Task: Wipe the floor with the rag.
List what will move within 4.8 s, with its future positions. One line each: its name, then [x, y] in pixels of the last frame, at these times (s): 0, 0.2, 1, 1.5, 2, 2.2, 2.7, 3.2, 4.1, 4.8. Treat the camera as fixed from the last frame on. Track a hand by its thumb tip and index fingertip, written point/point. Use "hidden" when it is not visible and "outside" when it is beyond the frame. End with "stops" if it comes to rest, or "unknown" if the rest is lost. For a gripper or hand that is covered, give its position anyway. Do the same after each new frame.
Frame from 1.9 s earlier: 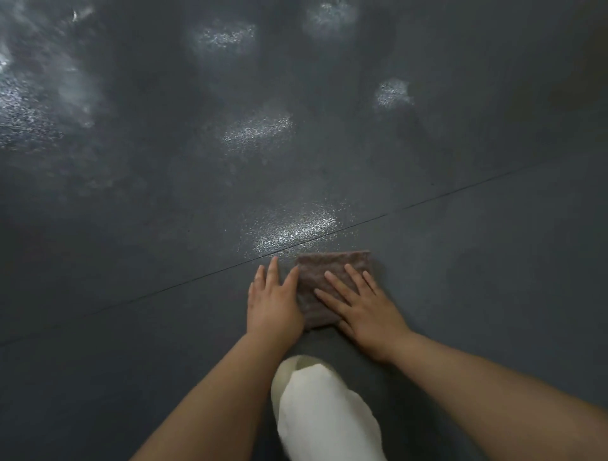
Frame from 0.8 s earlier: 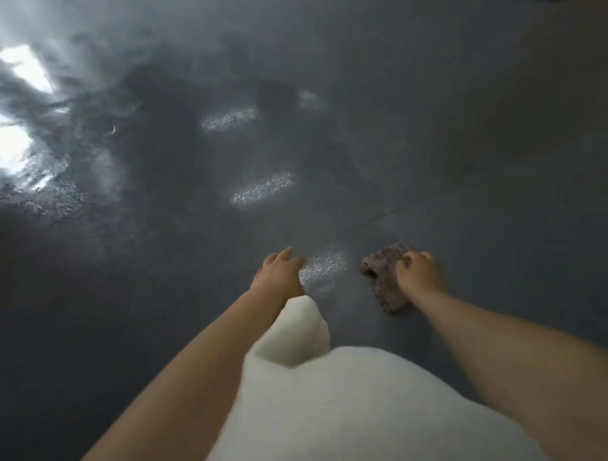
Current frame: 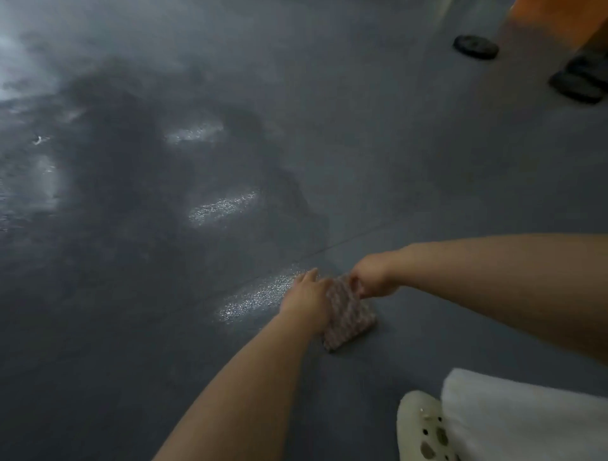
brown folded rag: [344, 314] [341, 305] [277, 283] [278, 322] [315, 330] [321, 344] [168, 377] [266, 400] [266, 389] [304, 400]
left hand: [322, 297]/[331, 271] [343, 307]/[344, 274] [308, 284]/[289, 263] [293, 338]/[287, 314] [337, 351]/[330, 326] [334, 370]/[334, 339] [195, 375]/[169, 356] [289, 432]/[289, 388] [296, 410]/[292, 374] [320, 445]/[329, 406]
right hand: [355, 289]/[355, 287] [354, 279]/[348, 278] [367, 292]/[374, 274] [357, 304]/[369, 285] [339, 368]/[351, 359] [342, 392]/[358, 381] [295, 416]/[312, 392] [303, 413]/[315, 390] [317, 402]/[324, 384] [320, 413]/[326, 399]

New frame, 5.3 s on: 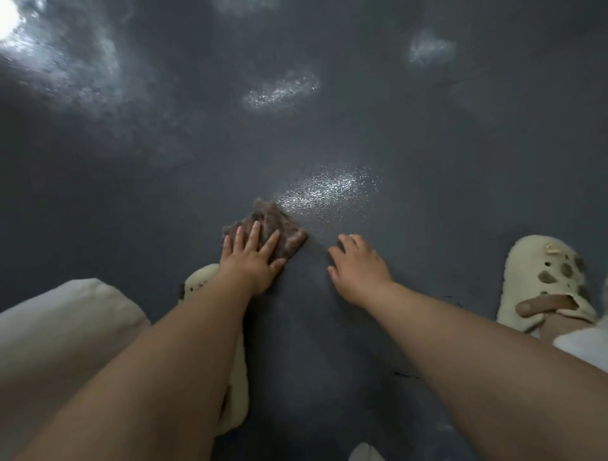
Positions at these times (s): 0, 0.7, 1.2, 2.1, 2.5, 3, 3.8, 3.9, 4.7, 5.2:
brown folded rag: [266, 235] [244, 265] [255, 241] [244, 198] [185, 256] [291, 240] [138, 309] [142, 303] [99, 271] [184, 293]
left hand: [282, 255]/[275, 225] [236, 306]/[230, 259] [221, 303]/[217, 259] [201, 319]/[159, 260] [203, 316]/[143, 273] [195, 316]/[148, 275] [129, 364]/[64, 331] [131, 364]/[66, 330] [130, 365]/[68, 331] [81, 384]/[51, 341]
right hand: [328, 260]/[332, 244] [267, 287]/[276, 262] [244, 262]/[254, 237] [217, 211]/[229, 181] [171, 285]/[173, 260] [270, 250]/[292, 226] [122, 349]/[125, 320] [134, 331]/[133, 305] [83, 298]/[83, 267] [169, 314]/[181, 280]

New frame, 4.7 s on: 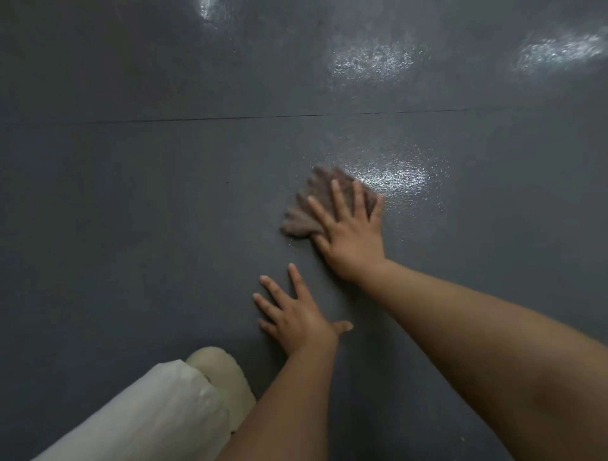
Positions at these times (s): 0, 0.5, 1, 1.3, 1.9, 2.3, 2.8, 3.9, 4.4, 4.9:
brown folded rag: [331, 206] [427, 260] [321, 300] [327, 343] [309, 392] [219, 351] [111, 296] [173, 275] [166, 222] [273, 282]
left hand: [349, 319]/[287, 262] [300, 324]/[271, 267] [256, 347]/[225, 278] [280, 400]/[215, 318] [287, 389]/[292, 377] [203, 359]/[178, 350] [116, 315]/[97, 323] [202, 286]/[185, 253] [177, 231]/[166, 196] [289, 314]/[293, 276]
right hand: [310, 232]/[310, 196] [406, 279]/[414, 243] [309, 318]/[314, 285] [330, 328]/[318, 332] [304, 393]/[270, 387] [222, 352]/[221, 328] [134, 271]/[139, 242] [241, 259]/[245, 241] [299, 258]/[309, 239] [320, 241]/[331, 227]

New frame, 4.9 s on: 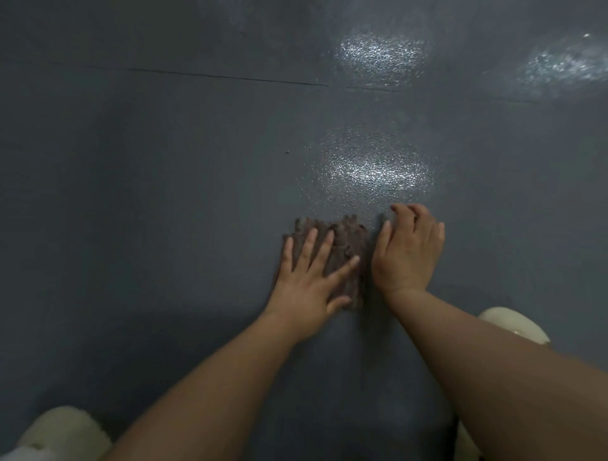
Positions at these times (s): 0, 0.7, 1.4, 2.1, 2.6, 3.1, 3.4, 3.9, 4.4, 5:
brown folded rag: [326, 261] [287, 168] [466, 191] [471, 265] [398, 264] [395, 305] [270, 334] [236, 301] [177, 218] [151, 237]
left hand: [345, 296]/[346, 257] [273, 318]/[245, 242] [273, 317]/[249, 242] [274, 319]/[249, 242] [273, 320]/[249, 243] [271, 321]/[249, 242] [215, 347]/[202, 279] [188, 392]/[130, 326] [179, 403]/[120, 337] [175, 405]/[119, 338]
right hand: [389, 222]/[394, 208] [240, 195]/[252, 153] [426, 186]/[451, 166] [432, 264]/[461, 244] [363, 279]/[377, 249] [341, 307]/[364, 285] [241, 381]/[241, 343] [207, 347]/[208, 301] [135, 246]/[135, 211] [147, 261]/[131, 233]

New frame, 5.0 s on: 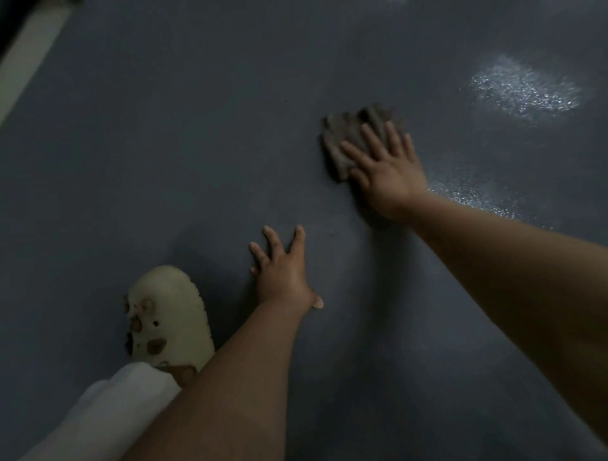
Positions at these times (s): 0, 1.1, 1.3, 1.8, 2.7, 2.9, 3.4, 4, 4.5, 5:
brown folded rag: [364, 144] [386, 183] [452, 152] [375, 303] [451, 317] [475, 272] [484, 237] [317, 270] [277, 293] [376, 313]
left hand: [320, 301]/[296, 222] [359, 332]/[307, 268] [364, 354]/[318, 279] [361, 349]/[317, 277] [361, 356]/[316, 276] [361, 357]/[317, 276] [347, 347]/[314, 278] [307, 399]/[258, 330] [293, 388]/[238, 339] [346, 381]/[329, 327]
right hand: [351, 165]/[345, 136] [379, 212]/[376, 185] [429, 176]/[433, 145] [361, 354]/[352, 318] [402, 344]/[417, 314] [434, 297]/[444, 264] [429, 253]/[449, 220] [304, 308]/[300, 270] [262, 336]/[248, 302] [371, 353]/[363, 315]

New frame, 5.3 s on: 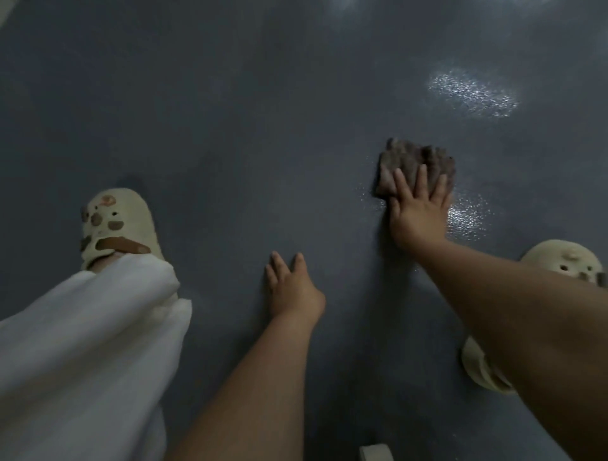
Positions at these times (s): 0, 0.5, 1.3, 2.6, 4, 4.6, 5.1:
brown folded rag: [415, 173] [353, 262] [423, 273] [427, 281] [505, 266] [509, 227] [562, 315]
left hand: [305, 285]/[293, 245] [338, 286]/[326, 239] [410, 310]/[409, 252] [493, 283]/[452, 235] [514, 300]/[536, 270] [536, 254]/[531, 215] [538, 283]/[566, 250]
right hand: [390, 197]/[398, 170] [349, 305]/[341, 289] [408, 311]/[403, 290] [572, 314]/[565, 298] [572, 292]/[576, 267] [606, 309]/[602, 277] [560, 321]/[545, 298]

